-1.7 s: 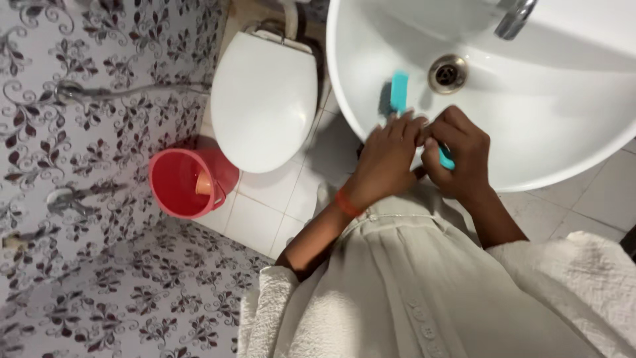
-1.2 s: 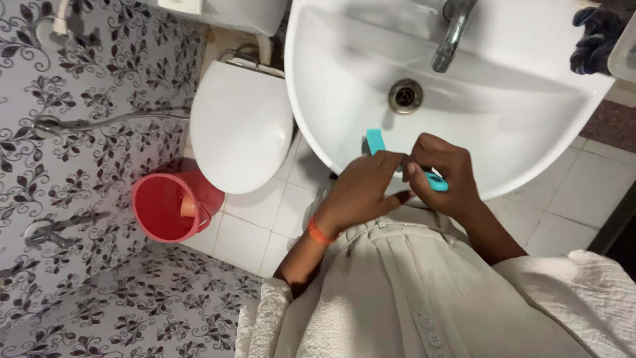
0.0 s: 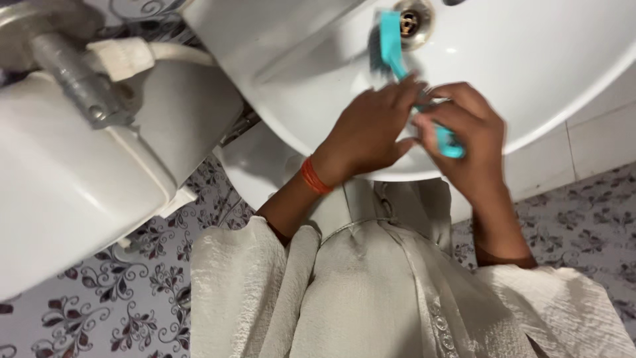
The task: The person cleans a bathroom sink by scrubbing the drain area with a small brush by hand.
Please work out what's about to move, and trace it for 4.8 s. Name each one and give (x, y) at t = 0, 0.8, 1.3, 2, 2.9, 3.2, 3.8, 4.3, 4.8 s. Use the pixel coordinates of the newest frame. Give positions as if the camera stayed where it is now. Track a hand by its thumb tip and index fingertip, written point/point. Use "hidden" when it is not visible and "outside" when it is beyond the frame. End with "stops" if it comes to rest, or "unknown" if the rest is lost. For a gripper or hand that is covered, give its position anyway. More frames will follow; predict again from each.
turquoise scrub brush: (399, 68) (432, 84) (435, 86) (364, 125) (381, 151) (360, 128) (416, 124) (435, 96) (520, 119)
left hand: (420, 143)/(420, 84) (444, 146)/(453, 102) (454, 149)/(458, 108) (422, 162)/(413, 142) (447, 207)/(437, 172) (417, 169)/(412, 145) (426, 163)/(448, 132) (430, 139)/(445, 93) (521, 187)/(540, 129)
right hand: (417, 121)/(421, 117) (454, 136)/(453, 131) (451, 142)/(452, 143) (430, 166)/(423, 149) (467, 183)/(449, 175) (427, 177)/(427, 162) (459, 190)/(439, 173) (457, 181)/(446, 159) (545, 204)/(520, 186)

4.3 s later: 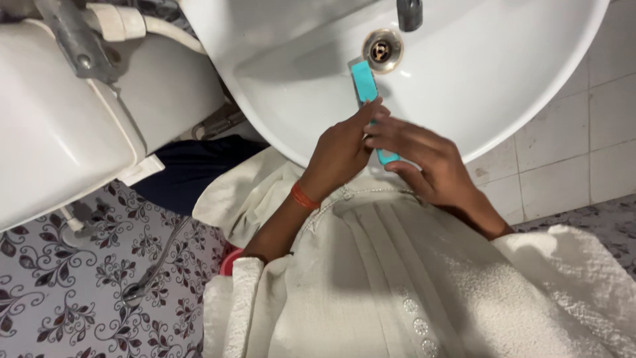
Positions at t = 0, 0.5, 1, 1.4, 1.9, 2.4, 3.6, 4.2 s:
turquoise scrub brush: (370, 96) (434, 119) (571, 47) (594, 13) (514, 48) (426, 94) (351, 142) (348, 165)
left hand: (369, 138)/(381, 98) (441, 184)/(455, 137) (550, 166)/(595, 67) (556, 138)/(614, 48) (503, 134)/(546, 45) (444, 135)/(435, 128) (369, 159)/(353, 134) (363, 177)/(352, 148)
right hand: (385, 169)/(374, 145) (445, 180)/(431, 171) outside/(590, 142) outside/(618, 92) (616, 86)/(574, 68) (408, 157)/(412, 138) (406, 151)/(379, 138) (375, 177)/(361, 179)

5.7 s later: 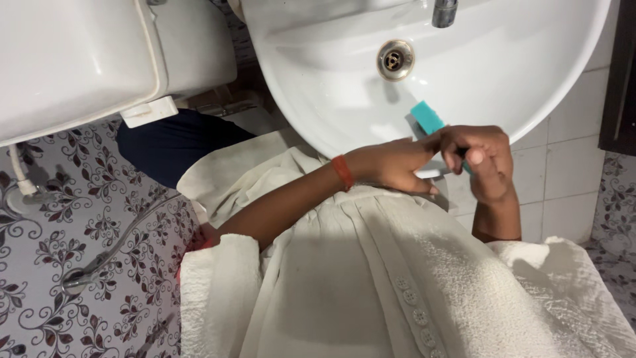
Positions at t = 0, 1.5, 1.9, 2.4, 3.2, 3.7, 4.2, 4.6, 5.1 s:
turquoise scrub brush: (434, 126) (564, 56) (533, 87) (480, 84) (433, 78) (384, 89) (358, 96) (400, 129) (428, 113)
left hand: (435, 190)/(444, 144) (531, 144)/(566, 41) (498, 166)/(531, 77) (484, 156)/(499, 79) (457, 130)/(453, 101) (390, 107)/(381, 85) (356, 127)/(353, 84) (388, 185)/(397, 125) (398, 183)/(405, 143)
right hand: (471, 146)/(456, 168) (632, 70)/outside (584, 91)/(612, 74) (519, 129)/(522, 110) (476, 134)/(476, 115) (429, 128)/(416, 101) (408, 123)/(394, 110) (458, 116)/(438, 120) (399, 152)/(417, 161)

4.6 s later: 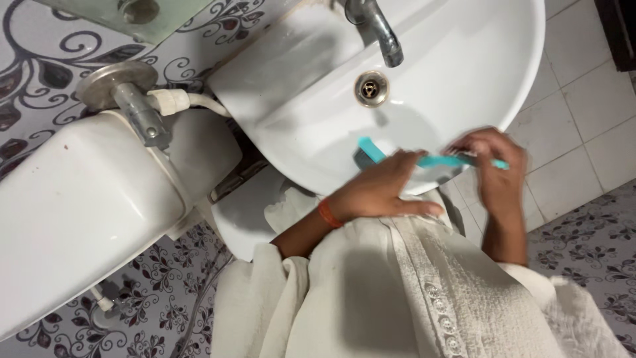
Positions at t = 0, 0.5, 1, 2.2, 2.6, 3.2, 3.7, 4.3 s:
turquoise scrub brush: (425, 161) (445, 137) (506, 87) (474, 128) (465, 128) (501, 142) (460, 105) (470, 114)
left hand: (434, 216)/(421, 155) (440, 203)/(433, 164) (513, 136)/(502, 93) (523, 125)/(504, 122) (505, 140)/(490, 131) (513, 151)/(500, 137) (488, 133)/(478, 121) (483, 143)/(482, 124)
right hand: (475, 137)/(458, 142) (434, 188)/(453, 188) (525, 141)/(528, 143) (557, 103)/(553, 127) (532, 116)/(525, 140) (563, 115)/(538, 147) (536, 107)/(510, 130) (506, 126)/(499, 150)

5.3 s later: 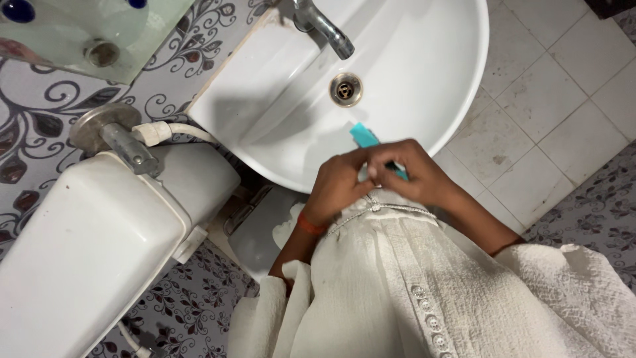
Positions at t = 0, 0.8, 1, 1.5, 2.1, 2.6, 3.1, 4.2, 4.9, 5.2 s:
turquoise scrub brush: (372, 143) (363, 130) (356, 138) (324, 138) (349, 165) (321, 149) (348, 132) (455, 69) (479, 0) (481, 28)
left hand: (381, 179)/(381, 150) (387, 172)/(374, 132) (386, 174)/(375, 155) (359, 157)/(353, 146) (364, 169)/(352, 156) (371, 160)/(363, 146) (385, 159)/(371, 130) (488, 114)/(486, 74) (515, 52)/(508, 2) (481, 87)/(488, 40)
right hand: (371, 170)/(384, 184) (376, 139)/(374, 156) (387, 148)/(388, 171) (373, 162)/(358, 176) (411, 145)/(371, 165) (407, 134)/(377, 168) (370, 114)/(362, 144) (535, 76)/(501, 113) (539, 2)/(524, 43) (484, 65)/(488, 84)

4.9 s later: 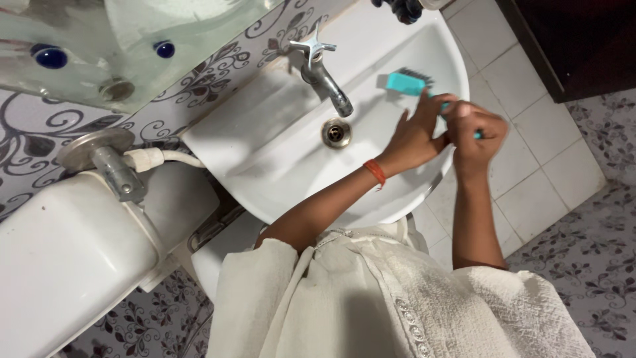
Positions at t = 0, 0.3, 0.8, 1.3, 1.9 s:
turquoise scrub brush: (424, 92) (424, 113) (427, 112) (396, 165) (409, 149)
left hand: (453, 135)/(449, 95) (425, 159)/(434, 121) (431, 162)/(445, 132) (423, 209)/(420, 173) (436, 187)/(442, 156)
right hand: (463, 106)/(454, 134) (420, 146)/(423, 161) (420, 158)/(419, 156) (446, 169)/(434, 197) (474, 175)/(454, 188)

